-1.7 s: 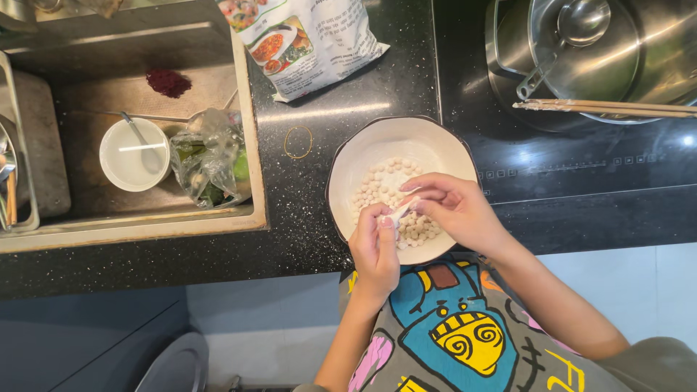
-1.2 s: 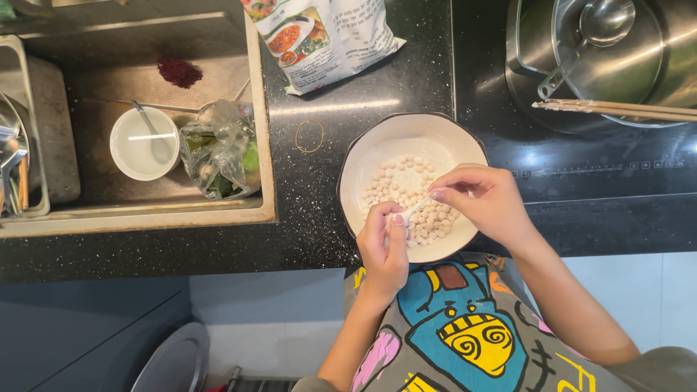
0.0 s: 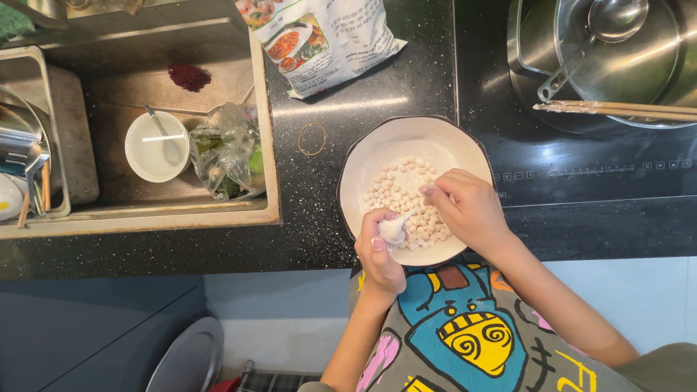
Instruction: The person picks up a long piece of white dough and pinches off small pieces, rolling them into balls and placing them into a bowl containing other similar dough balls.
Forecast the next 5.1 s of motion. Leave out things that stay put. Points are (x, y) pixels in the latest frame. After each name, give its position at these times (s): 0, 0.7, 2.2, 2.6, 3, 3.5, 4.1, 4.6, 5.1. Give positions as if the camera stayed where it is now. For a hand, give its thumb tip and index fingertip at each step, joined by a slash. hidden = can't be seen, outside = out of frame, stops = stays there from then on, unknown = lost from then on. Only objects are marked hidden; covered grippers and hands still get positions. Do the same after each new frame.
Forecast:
long piece of white dough: (392, 230) (378, 204) (377, 204) (377, 203) (380, 203) (380, 204) (381, 203) (377, 202) (379, 215)
left hand: (376, 235)/(394, 216) (388, 203)/(379, 192) (387, 200)/(380, 191) (387, 201)/(380, 192) (389, 202)/(381, 193) (389, 202)/(384, 195) (391, 203)/(385, 194) (407, 211)/(378, 187) (349, 246)/(365, 193)
right hand: (426, 192)/(428, 192) (425, 190)/(427, 187) (417, 192)/(426, 159) (422, 187)/(419, 166) (392, 207)/(384, 178) (391, 220)/(379, 199) (427, 191)/(413, 191) (424, 184)/(423, 205) (416, 202)/(406, 193)

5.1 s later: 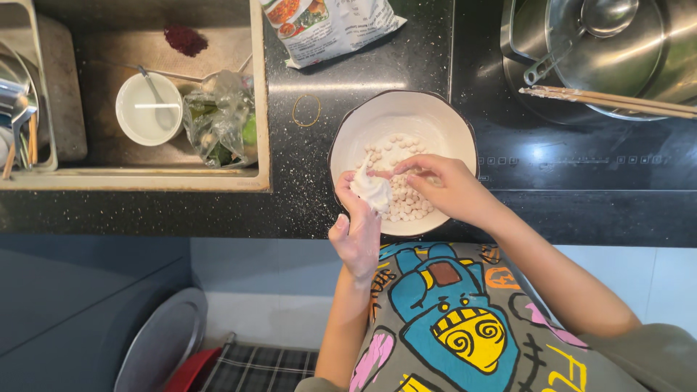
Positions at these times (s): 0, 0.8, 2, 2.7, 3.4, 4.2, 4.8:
long piece of white dough: (371, 188) (442, 146) (445, 161) (428, 182) (397, 162) (429, 172) (394, 200)
left hand: (340, 217)/(358, 166) (322, 218)/(315, 182) (375, 181)/(435, 203) (402, 198)/(417, 183) (387, 195)/(387, 140) (421, 185)/(426, 211) (318, 191)/(396, 205)
right hand: (409, 180)/(399, 170) (453, 153)/(441, 141) (431, 146)/(425, 125) (458, 173)/(451, 163) (439, 202)/(444, 193) (458, 167)/(451, 150) (435, 190)/(429, 186)

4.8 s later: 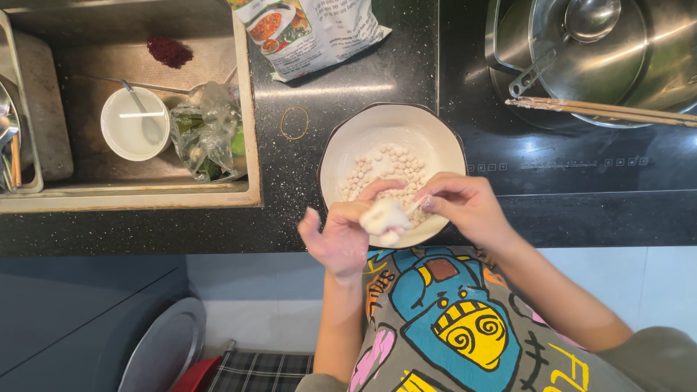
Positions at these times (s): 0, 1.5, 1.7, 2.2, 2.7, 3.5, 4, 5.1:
long piece of white dough: (384, 217) (375, 199) (375, 195) (372, 199) (374, 207) (372, 216) (374, 225) (382, 227)
left hand: (309, 213)/(385, 225) (379, 227)/(387, 195) (380, 224)/(384, 194) (368, 227)/(378, 194) (367, 235)/(382, 202) (359, 238)/(382, 217) (364, 232)/(378, 231) (381, 232)/(380, 234)
right hand: (425, 203)/(418, 200) (428, 198)/(423, 177) (423, 195)/(423, 164) (413, 205)/(413, 180) (416, 196)/(420, 188) (387, 173)/(384, 157) (391, 212)/(381, 197) (398, 206)/(391, 200)

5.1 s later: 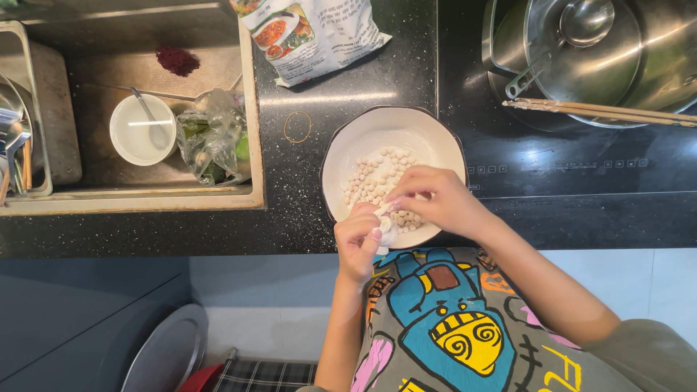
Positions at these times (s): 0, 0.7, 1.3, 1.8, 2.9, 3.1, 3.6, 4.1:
long piece of white dough: (383, 228) (378, 228) (373, 230) stops
left hand: (382, 232)/(381, 234) (370, 231)/(375, 236) (359, 231)/(377, 239) (356, 233)/(376, 237) stops
right hand: (400, 206)/(393, 201) (410, 187)/(411, 185) (414, 183)/(417, 177) (429, 164)/(422, 169) (432, 168)/(435, 158) (442, 157)/(435, 144) (418, 177)/(427, 134) (413, 184)/(412, 155)

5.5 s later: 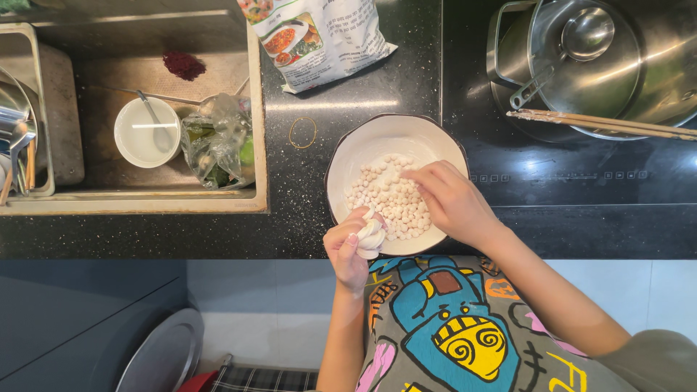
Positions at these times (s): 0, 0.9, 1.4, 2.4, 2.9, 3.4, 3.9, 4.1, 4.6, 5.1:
long piece of white dough: (370, 236) (371, 236) (370, 235) (370, 236) (371, 235) (371, 241) (364, 244) (359, 240) stops
left hand: (356, 238)/(376, 243) (356, 239)/(377, 244) (355, 238)/(376, 241) (353, 238)/(373, 248) (355, 238)/(377, 244) (357, 238)/(374, 251) (336, 233)/(359, 250) (329, 230)/(355, 244) (329, 229)/(358, 243) (333, 228)/(361, 236)
right hand: (421, 191)/(406, 174) (419, 190)/(407, 167) (400, 174)/(394, 153) (417, 177)/(404, 162) (413, 240)/(392, 235) (392, 209)/(383, 158) (394, 235)/(375, 207) (389, 232)/(375, 204) (393, 219)/(396, 212) (394, 215)/(396, 215)

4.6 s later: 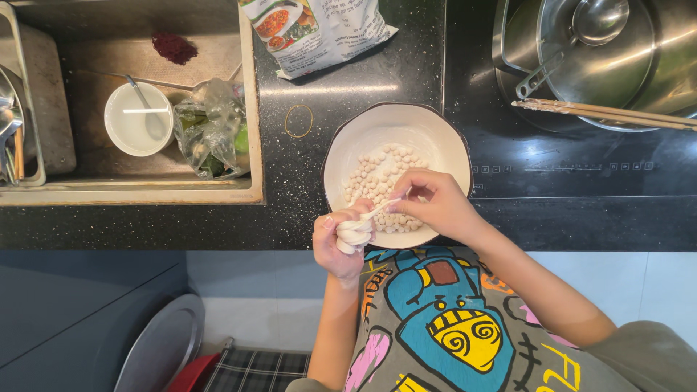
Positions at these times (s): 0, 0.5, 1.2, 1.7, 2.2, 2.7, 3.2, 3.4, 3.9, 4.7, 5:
long piece of white dough: (354, 232) (355, 230) (350, 229) (351, 226) (352, 227) (348, 222) (354, 222) (352, 222) (350, 225) (353, 219) (372, 213)
left hand: (325, 220)/(355, 234) (330, 219)/(359, 226) (324, 216)/(354, 227) (325, 214)/(354, 225) (327, 216)/(356, 227) (321, 209)/(351, 221) (331, 208)/(360, 219) (330, 207)/(359, 215) (329, 210)/(357, 220) (328, 207)/(355, 226) (337, 208)/(373, 196)
right hand: (391, 209)/(394, 202) (392, 205)/(395, 205) (403, 183)/(405, 180) (436, 157)/(435, 155) (416, 171)/(419, 163) (404, 173)/(407, 170) (410, 158)/(407, 151) (387, 191)/(394, 151) (368, 188)/(364, 157) (407, 177)/(388, 166) (403, 185)/(383, 175)

